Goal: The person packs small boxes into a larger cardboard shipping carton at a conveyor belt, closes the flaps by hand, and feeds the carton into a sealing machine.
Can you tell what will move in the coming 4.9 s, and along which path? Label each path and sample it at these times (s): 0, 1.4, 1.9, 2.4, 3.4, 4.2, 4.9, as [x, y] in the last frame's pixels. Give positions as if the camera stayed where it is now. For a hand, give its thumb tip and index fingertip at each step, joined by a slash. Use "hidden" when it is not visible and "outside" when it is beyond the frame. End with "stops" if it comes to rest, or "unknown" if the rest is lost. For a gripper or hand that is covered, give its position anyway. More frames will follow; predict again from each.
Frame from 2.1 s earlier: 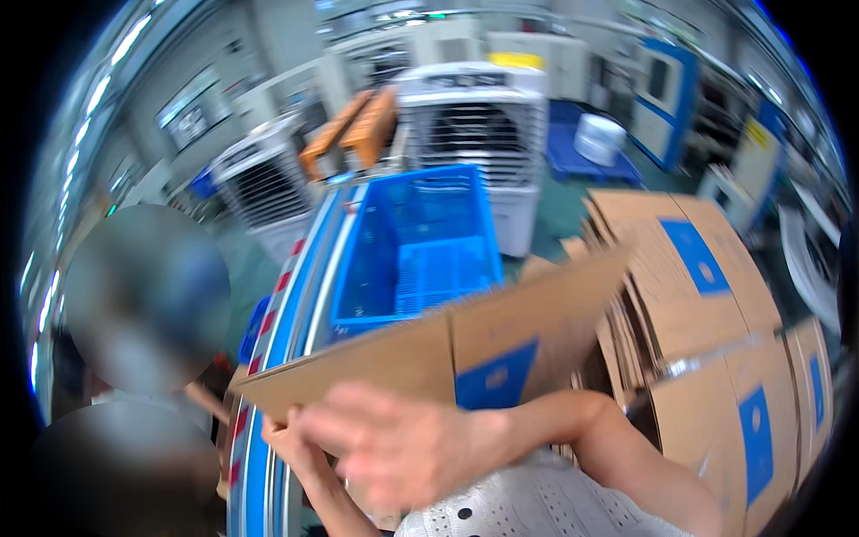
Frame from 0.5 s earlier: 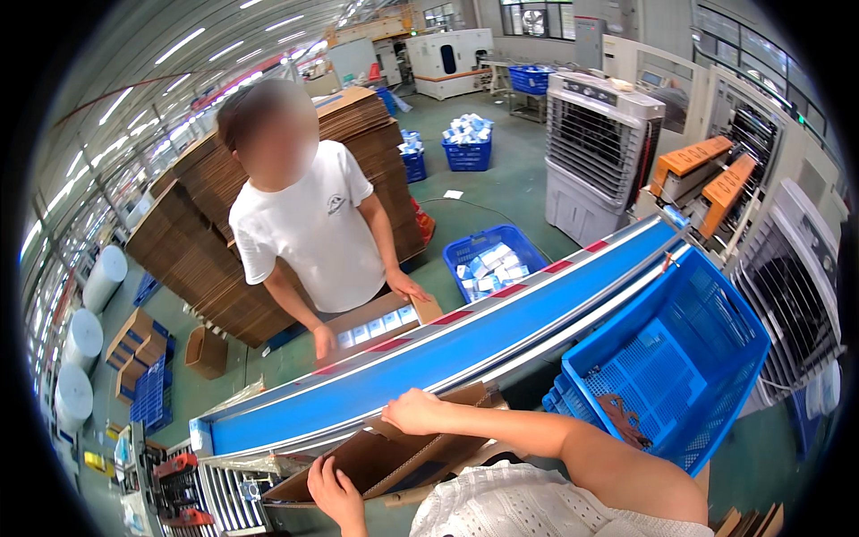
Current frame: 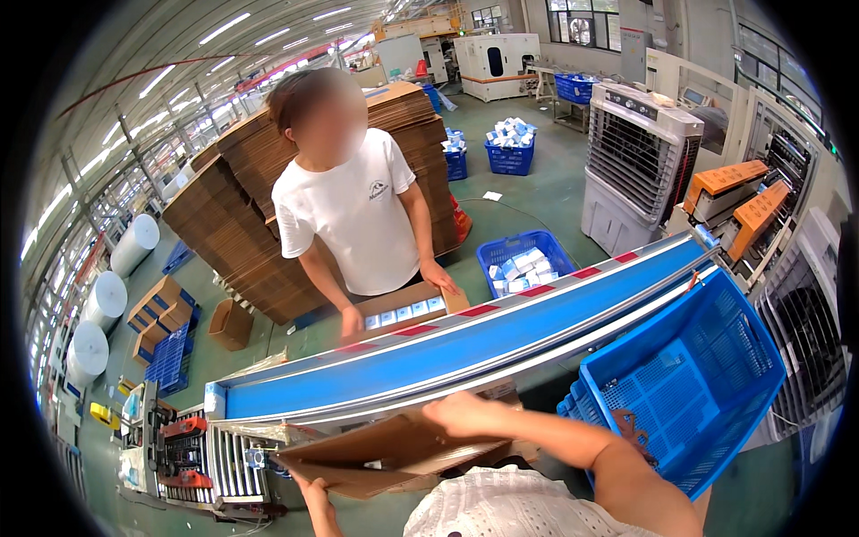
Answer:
brown cardboard shipping carton: [396, 452] [423, 456] [390, 469] [379, 473] [453, 438] [464, 437] [453, 447]
left hand: [325, 484]/[292, 460] [419, 483]/[416, 460] [330, 486]/[318, 472] [289, 507]/[303, 493] [379, 462]/[367, 446] [367, 464]/[353, 457] [393, 474]/[392, 465]
right hand: [448, 420]/[441, 411] [395, 413]/[414, 411] [455, 396]/[463, 399] [445, 448]/[447, 441] [522, 438]/[536, 424] [520, 434]/[523, 422] [511, 442]/[508, 434]

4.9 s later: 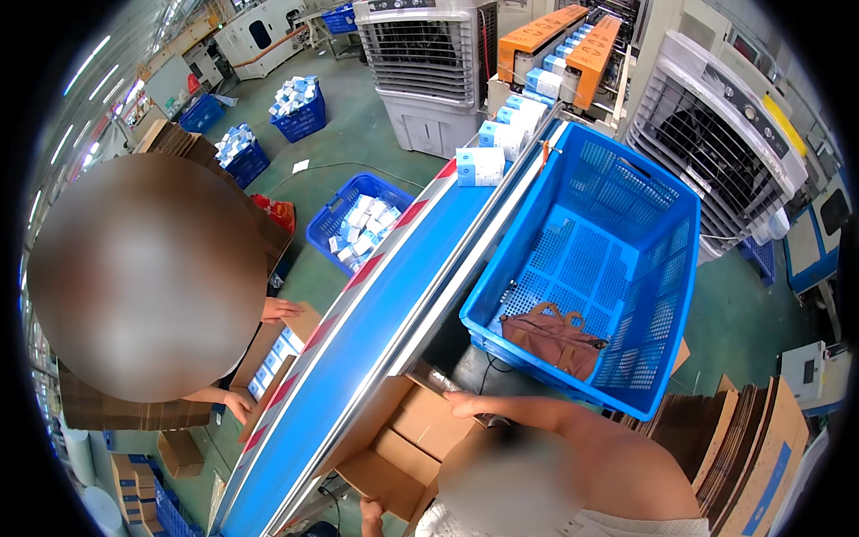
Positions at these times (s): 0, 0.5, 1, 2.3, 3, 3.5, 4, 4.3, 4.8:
brown cardboard shipping carton: [407, 443] [410, 435] [412, 426] [420, 441] [408, 438] [399, 434] [401, 426] [405, 413] [401, 421]
left hand: [382, 496]/[375, 488] [386, 485]/[368, 475] [383, 487]/[376, 477] [413, 294]/[407, 267] [376, 332]/[361, 314] [322, 375]/[307, 369] [285, 422]/[279, 419] [287, 421]/[283, 421] [295, 466]/[289, 468]
right hand: [451, 409]/[444, 401] [452, 400]/[453, 388] [445, 398]/[451, 390] [441, 421]/[453, 413] [436, 418]/[443, 408] [435, 416]/[444, 407] [430, 414]/[439, 406] [435, 409]/[443, 402] [438, 409]/[448, 401]

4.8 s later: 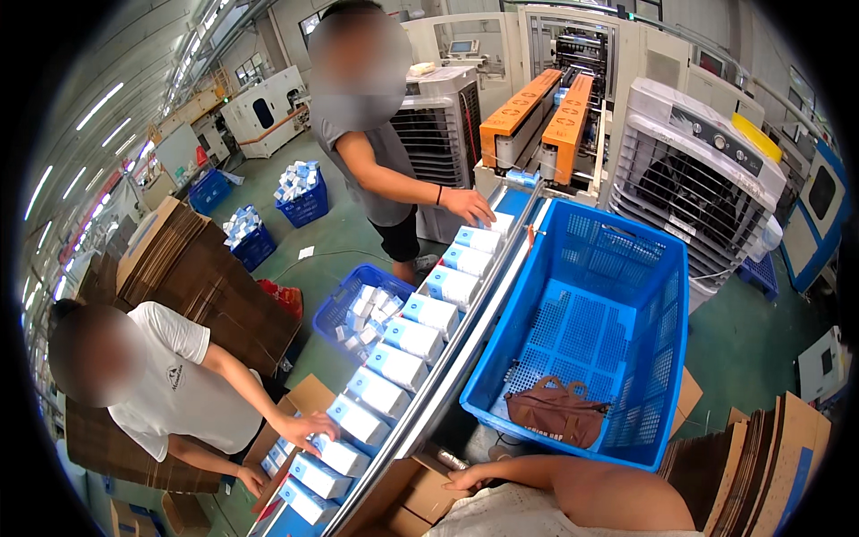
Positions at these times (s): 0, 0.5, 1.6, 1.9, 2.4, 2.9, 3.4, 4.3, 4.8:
brown cardboard shipping carton: [409, 499] [403, 505] [407, 509] [415, 517] [438, 493] [457, 491] stops
row of five blue-and-white boxes: [431, 315] [431, 315] [431, 315] [431, 315] [431, 315] [323, 441] [324, 436] [314, 484] [322, 508]
left hand: outside outside [412, 535]/[408, 528] [404, 532]/[400, 525] [334, 502]/[323, 492] [320, 454]/[305, 459] [300, 481]/[288, 482] [317, 497]/[291, 498] [342, 533]/[305, 529]
right hand: [445, 488]/[455, 480] [445, 485]/[456, 478] [446, 486]/[457, 477] [457, 484]/[462, 478] [479, 450]/[489, 442] [392, 369]/[405, 359] [352, 423]/[363, 396] [380, 423]/[383, 390] [415, 440]/[405, 398]

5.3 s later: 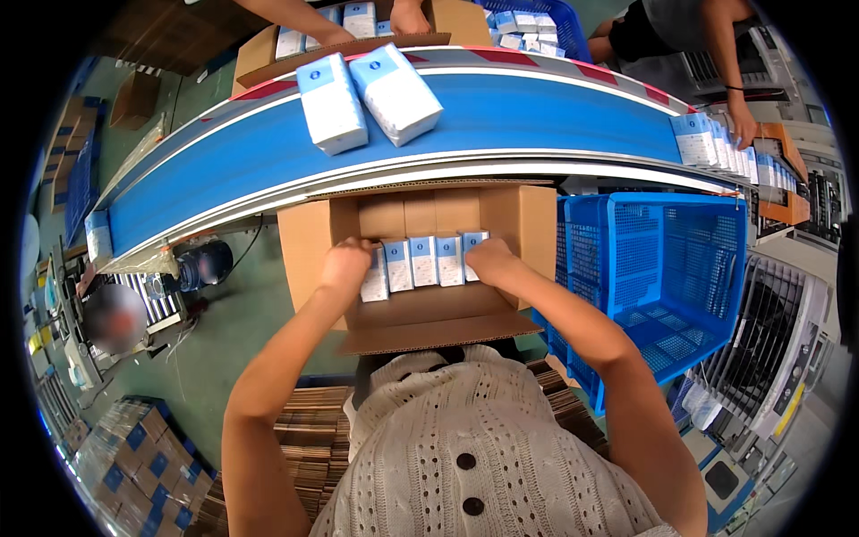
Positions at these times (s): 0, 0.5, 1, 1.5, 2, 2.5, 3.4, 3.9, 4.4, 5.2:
small blue-and-white box: hidden hidden [714, 137] [714, 137] [681, 118] [725, 23] hidden hidden hidden hidden
left hand: [355, 266]/[360, 254] [387, 259]/[392, 255] [420, 241]/[430, 226] [460, 230]/[461, 226] [479, 130]/[481, 107] [392, 132]/[389, 119] [444, 103]/[395, 84] [391, 79]/[346, 83] [409, 117]/[348, 94] [355, 109]/[324, 99]
right hand: [484, 266]/[480, 268] [467, 273]/[469, 271] [463, 278]/[464, 272] [469, 250]/[470, 251] [609, 122]/[619, 123] [679, 16]/[686, 16] [500, 257]/[503, 255] [503, 250]/[508, 253] [510, 250]/[516, 251] [511, 249]/[519, 253]

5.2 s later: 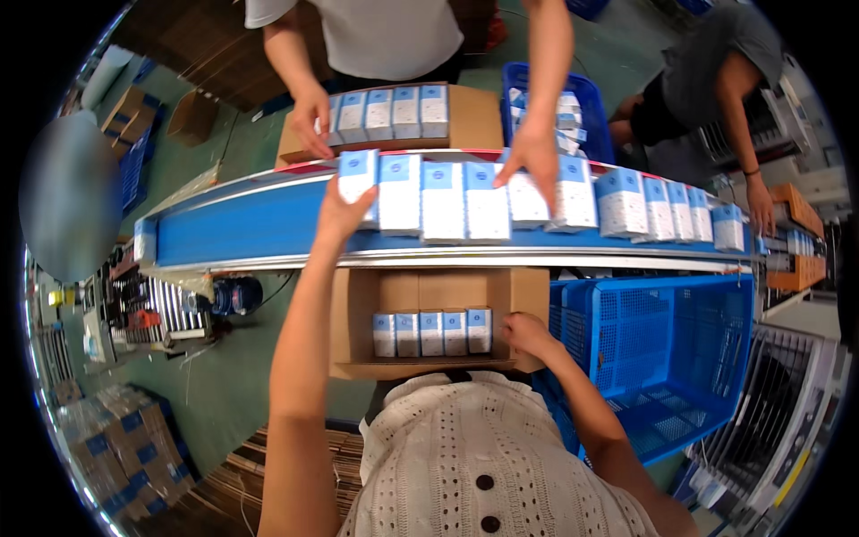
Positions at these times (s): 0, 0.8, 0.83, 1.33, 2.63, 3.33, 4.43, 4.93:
small blue-and-white box: [572, 192] [585, 82] [584, 69] hidden hidden hidden hidden hidden
row of five blue-and-white boxes: [676, 212] [676, 212] [676, 212] [676, 212] [519, 205] [490, 347] [454, 302] [455, 306]
left hand: [374, 192]/[351, 177] [460, 301]/[468, 279] [462, 300]/[470, 280] [441, 308]/[450, 300] [416, 188]/[379, 175] [413, 360]/[377, 294] [455, 315]/[434, 305] [454, 312]/[439, 318]
right hand: [506, 330]/[513, 334] [621, 92]/[606, 94] [626, 72]/[612, 78] [484, 335]/[490, 336] [542, 194]/[565, 182] [553, 321]/[571, 304] [467, 310]/[483, 298] [495, 309]/[499, 299]

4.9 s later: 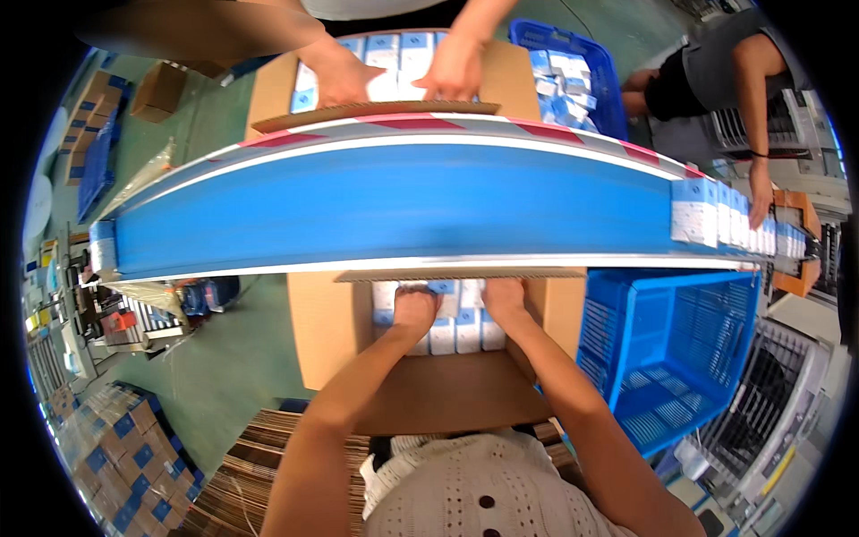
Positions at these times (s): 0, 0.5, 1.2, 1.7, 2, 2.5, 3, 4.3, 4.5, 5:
row of five blue-and-white boxes: [444, 295] [461, 308] [419, 306] [476, 292] stops
row of five blue-and-white boxes: [730, 216] [730, 216] [730, 216] [730, 216] [654, 198] [550, 173] [477, 356] [475, 343] stops
row of five blue-and-white boxes: hidden hidden hidden [734, 220] [734, 220] [734, 220] [734, 220] [587, 175] [519, 181] [526, 239]
left hand: [443, 298]/[426, 304] [460, 298]/[463, 281] [447, 308]/[465, 292] [469, 334]/[475, 325] [499, 168]/[477, 144] [426, 151]/[380, 124] [382, 337]/[400, 308] [506, 185]/[498, 166] [464, 151]/[410, 124] [444, 294]/[353, 208]
right hand: [487, 292]/[491, 280] [493, 297]/[494, 293] [472, 277]/[471, 268] [468, 338]/[468, 332] [693, 203]/[695, 206] [602, 168]/[619, 154] [541, 338]/[543, 335] [694, 185]/[693, 192] [624, 192]/[627, 188] [637, 278]/[661, 247]

